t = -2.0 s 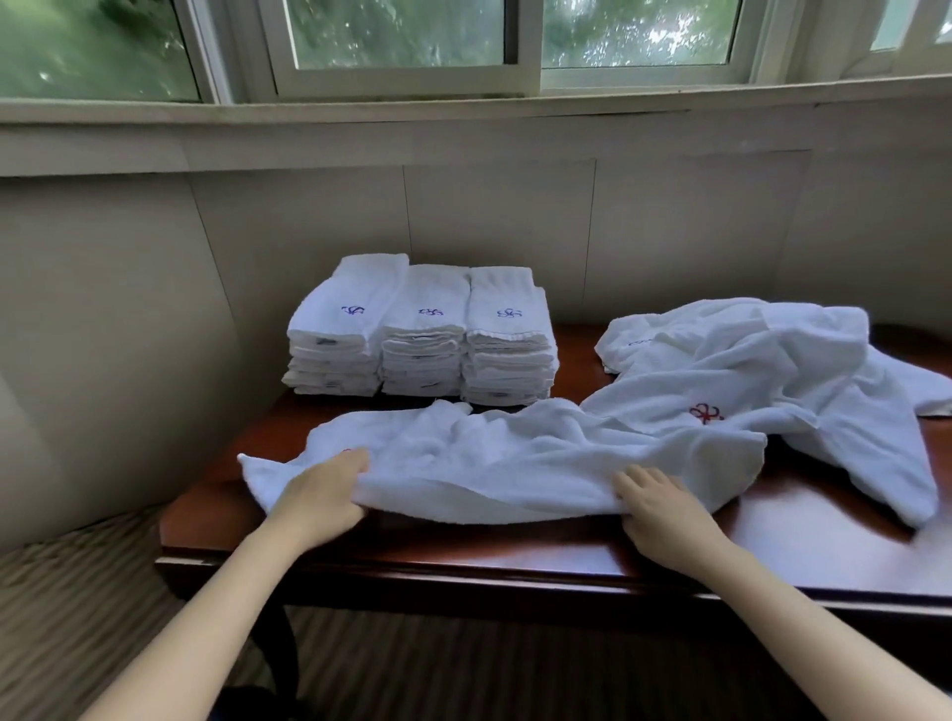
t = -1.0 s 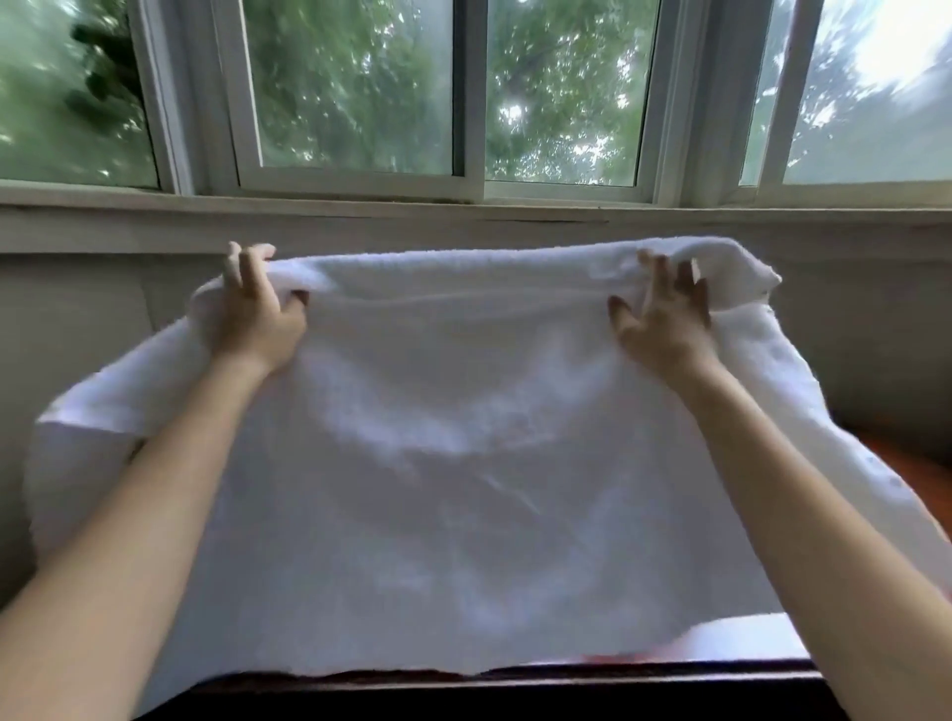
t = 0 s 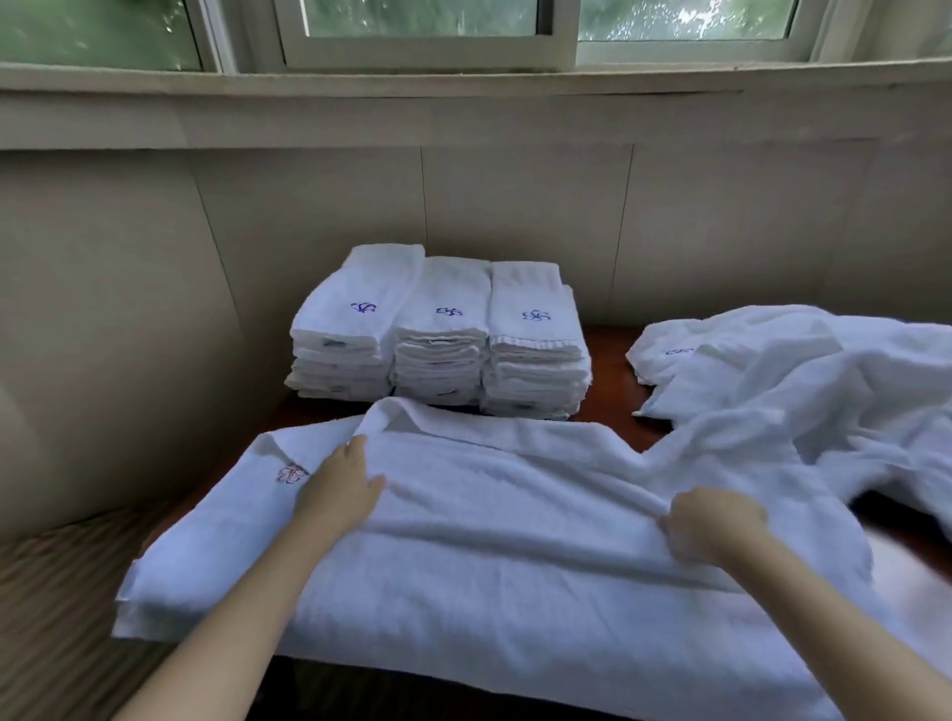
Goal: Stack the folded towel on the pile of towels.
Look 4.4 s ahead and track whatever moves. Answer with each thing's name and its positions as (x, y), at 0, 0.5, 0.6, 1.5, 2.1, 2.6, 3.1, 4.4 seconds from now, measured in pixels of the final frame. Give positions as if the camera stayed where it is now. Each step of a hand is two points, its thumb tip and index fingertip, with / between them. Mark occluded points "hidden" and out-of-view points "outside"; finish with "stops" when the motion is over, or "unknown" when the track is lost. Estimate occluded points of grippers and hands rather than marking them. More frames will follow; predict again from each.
white towel with red flower emblem: (498, 543) (489, 545) (489, 545) (488, 508) (494, 544) (504, 544) (508, 545) (529, 548)
left hand: (381, 472)/(358, 437) (317, 454)/(319, 448) (297, 440)/(303, 425) (280, 481)/(261, 453) (336, 479)/(315, 462) (573, 499)/(558, 463) (568, 486)/(546, 449) (605, 490)/(570, 448)
right hand: (663, 509)/(673, 519) (641, 473)/(633, 467) (652, 464)/(645, 461) (666, 492)/(646, 453) (697, 508)/(690, 461) (795, 453)/(789, 461) (800, 486)/(813, 472) (677, 474)/(686, 472)

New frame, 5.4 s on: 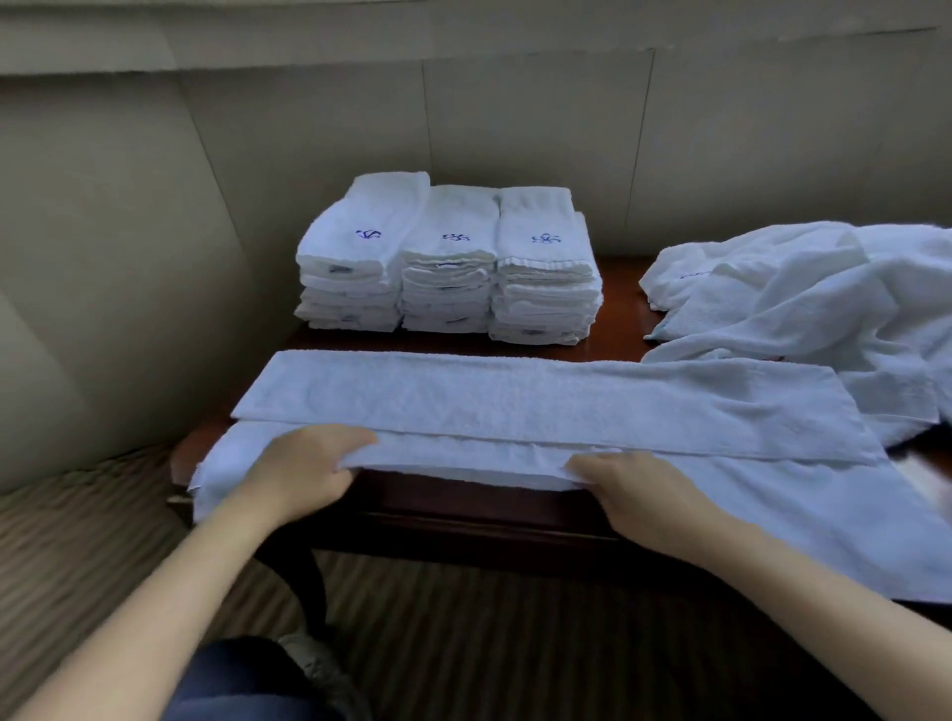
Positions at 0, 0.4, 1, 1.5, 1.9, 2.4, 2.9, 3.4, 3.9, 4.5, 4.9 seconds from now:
white towel with red flower emblem: (543, 424) (518, 398) (534, 399) (541, 426) (565, 428) (568, 435) (567, 430) (569, 421) (559, 422) (566, 431) (548, 427)
left hand: (343, 463)/(375, 452) (264, 352)/(263, 353) (342, 356)/(343, 334) (492, 397)/(481, 372) (532, 392)/(550, 389) (532, 385)/(535, 397) (535, 397)/(538, 380) (541, 374)/(542, 369) (538, 402)/(526, 374) (494, 390)/(484, 372) (255, 395)/(213, 396)
right hand: (589, 475)/(574, 478) (589, 369)/(614, 376) (563, 363)/(600, 374) (659, 433)/(672, 429) (843, 467)/(800, 455) (812, 463)/(863, 469) (752, 425)/(722, 410) (723, 417)/(714, 394) (661, 443)/(651, 402) (526, 415)/(526, 375) (475, 410)/(479, 370)

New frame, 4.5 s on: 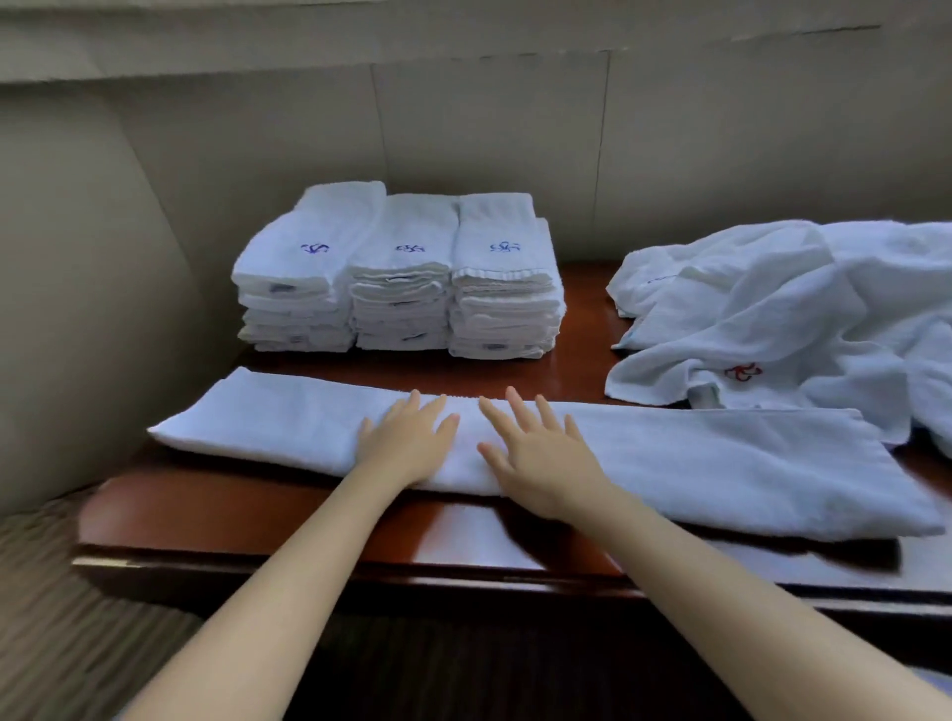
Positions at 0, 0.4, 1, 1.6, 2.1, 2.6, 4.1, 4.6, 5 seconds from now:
white towel with red flower emblem: (528, 453) (510, 450) (507, 447) (657, 422) (691, 456) (649, 451) (558, 506) (568, 524) (562, 521)
left hand: (450, 412)/(441, 392) (183, 432)/(134, 435) (362, 367)/(334, 345) (476, 406)/(489, 344) (505, 448)/(543, 401) (476, 443)/(531, 398) (502, 413)/(502, 430) (511, 435)/(517, 433) (519, 441)/(497, 366)
right hand: (481, 441)/(483, 396) (426, 437)/(432, 392) (487, 319)/(457, 350) (748, 331)/(740, 316) (868, 427)/(857, 428) (816, 448)/(808, 450) (583, 429)/(610, 453) (587, 441)/(601, 442) (589, 438)/(583, 386)

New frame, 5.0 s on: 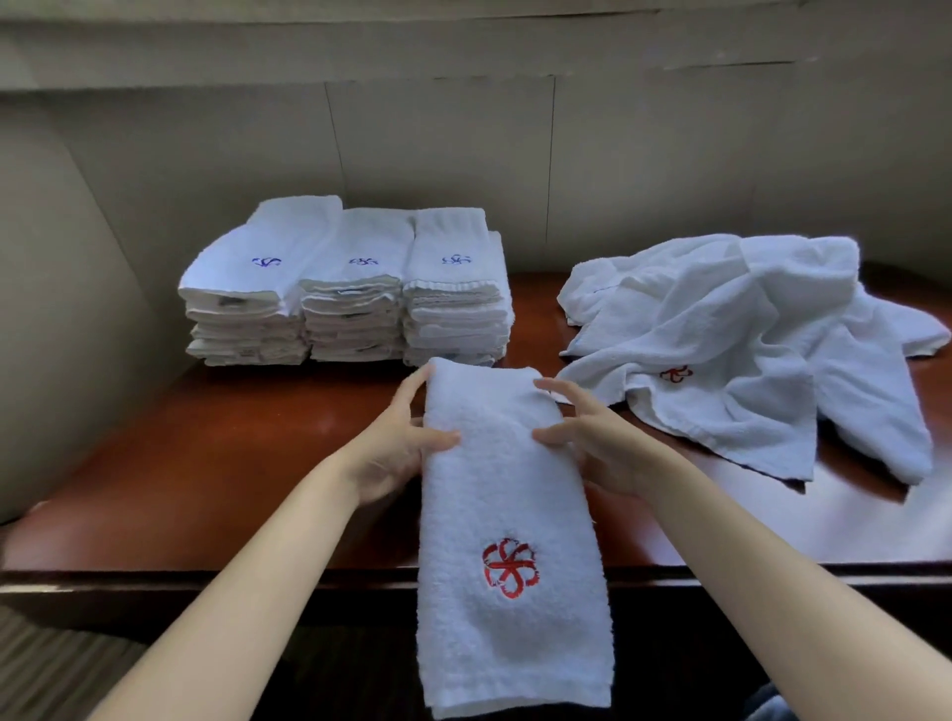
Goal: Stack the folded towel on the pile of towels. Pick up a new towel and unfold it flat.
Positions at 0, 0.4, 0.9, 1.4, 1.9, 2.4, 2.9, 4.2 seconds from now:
white towel with red flower emblem: (506, 520) (447, 420) (371, 244) (366, 248) (351, 233) stops
white towel with red flower emblem: (729, 345) (729, 345) hidden hidden hidden (734, 319) (766, 329) (467, 434)
left hand: (463, 445)/(443, 374) (392, 359)/(401, 286) (348, 236)/(338, 255) (338, 246)/(322, 223) (353, 266)/(334, 247) (560, 410)/(563, 370) (625, 415)/(635, 388) (470, 465)/(470, 454)
right hand: (530, 440)/(525, 391) (483, 361)/(472, 297) (382, 225)/(392, 221) (391, 234)/(392, 218) (372, 261)/(368, 259) (676, 404)/(678, 390) (675, 385)/(675, 393) (514, 449)/(523, 442)

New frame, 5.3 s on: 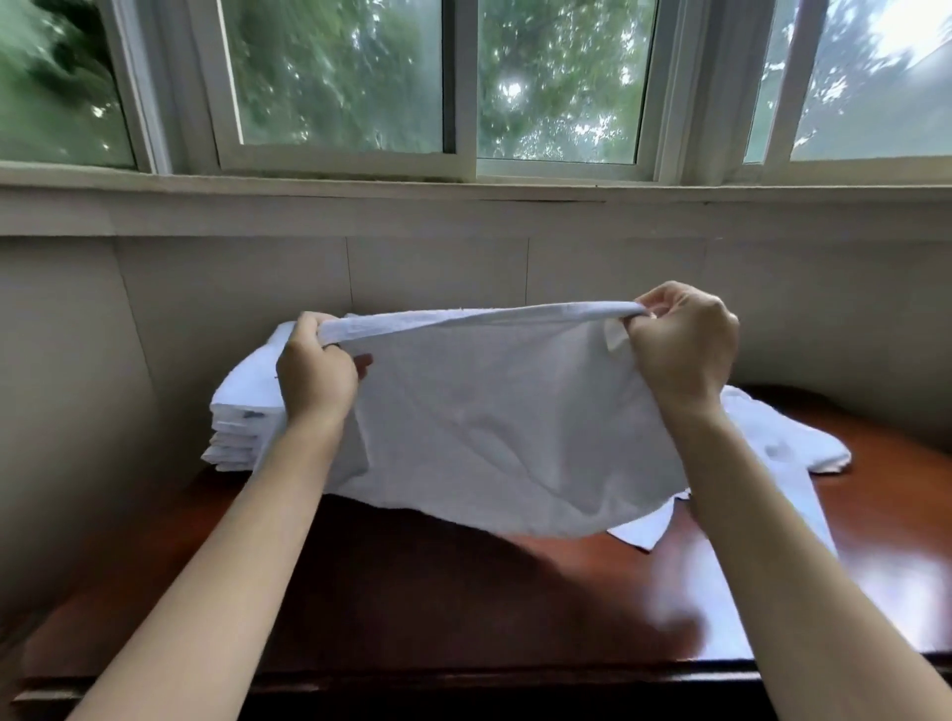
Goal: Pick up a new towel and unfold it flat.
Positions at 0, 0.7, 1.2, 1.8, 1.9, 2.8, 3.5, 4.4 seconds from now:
white towel with red flower emblem: (498, 416) (467, 421) (453, 570) (421, 595) (426, 593) (458, 592) (440, 580) (465, 575)
left hand: (318, 356)/(344, 324) (384, 313)/(356, 247) (386, 558)/(381, 527) (449, 539)/(438, 520) (451, 543)/(441, 520) (317, 510)/(315, 520) (283, 490)/(284, 485) (183, 560)/(191, 570)
right hand: (642, 310)/(634, 302) (584, 311)/(624, 270) (535, 543)/(553, 558) (648, 570)/(662, 555) (672, 568)/(669, 555) (568, 500)/(571, 508) (584, 448)/(579, 451) (622, 546)/(622, 543)

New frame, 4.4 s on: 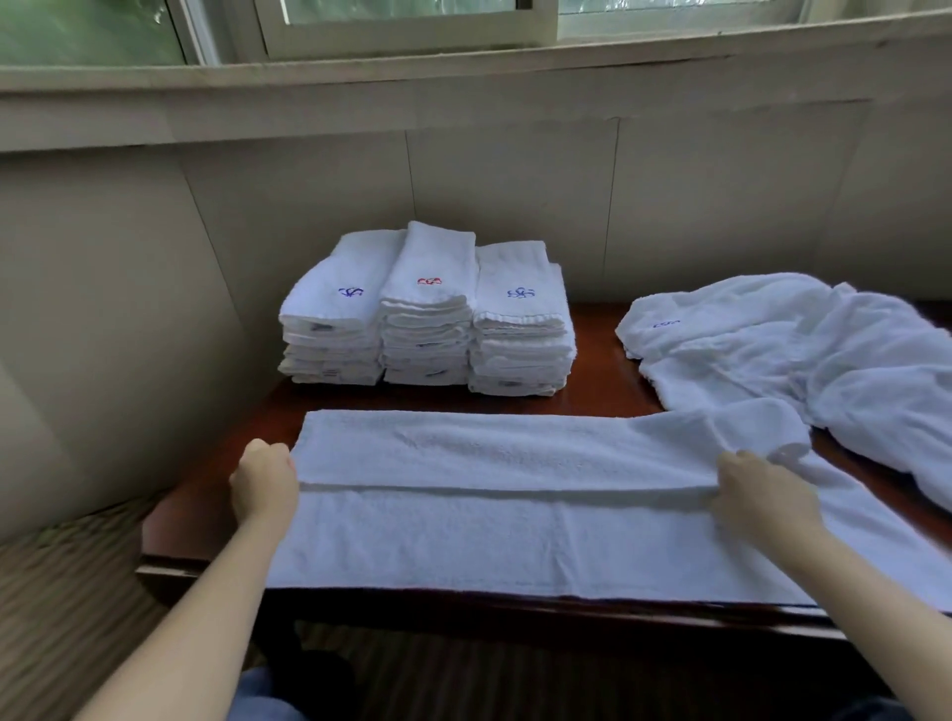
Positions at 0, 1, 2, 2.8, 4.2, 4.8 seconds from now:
white towel with red flower emblem: (543, 498) (510, 494) (521, 501) (520, 496) (519, 485) (522, 454)
left hand: (267, 464)/(275, 473) (436, 438)/(432, 417) (562, 441)/(538, 416) (561, 431)/(540, 412) (366, 528)/(380, 527) (294, 406)/(286, 427)
right hand: (729, 481)/(727, 478) (776, 449)/(771, 428) (781, 436)/(778, 428) (845, 471)/(850, 448) (575, 490)/(589, 491) (600, 418)/(616, 428)

